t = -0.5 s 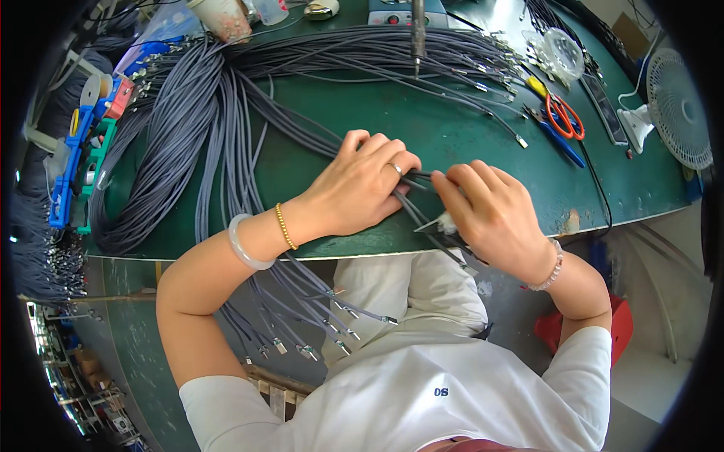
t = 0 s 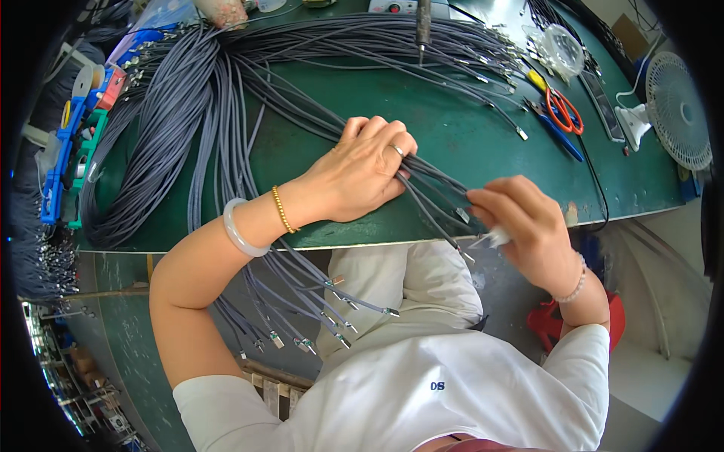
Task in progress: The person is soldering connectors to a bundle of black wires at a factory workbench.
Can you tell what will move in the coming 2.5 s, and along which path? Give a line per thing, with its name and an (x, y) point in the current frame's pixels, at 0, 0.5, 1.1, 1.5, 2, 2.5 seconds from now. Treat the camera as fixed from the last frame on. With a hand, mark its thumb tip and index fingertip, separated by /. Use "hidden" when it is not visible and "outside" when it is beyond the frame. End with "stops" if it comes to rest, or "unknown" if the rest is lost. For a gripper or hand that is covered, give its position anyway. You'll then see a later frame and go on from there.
small bunch of dark cables with connectors: (409, 186) (465, 175) (408, 111) (405, 51) (408, 48) (412, 47)
few dark cables with connectors: (441, 179) (476, 58) (452, 30) stops
small blade tool with white wrapped handle: (494, 236) (559, 70) (504, 97) (471, 34) (464, 36) (470, 36)
left hand: (399, 176)/(408, 157) (468, 201)/(467, 197) (430, 116)/(429, 120) (426, 45)/(422, 48) stops
right hand: (490, 219)/(488, 190) (535, 68)/(523, 71) (480, 79)/(461, 71) (448, 31)/(440, 39) (439, 34)/(440, 47) (446, 34)/(448, 48)

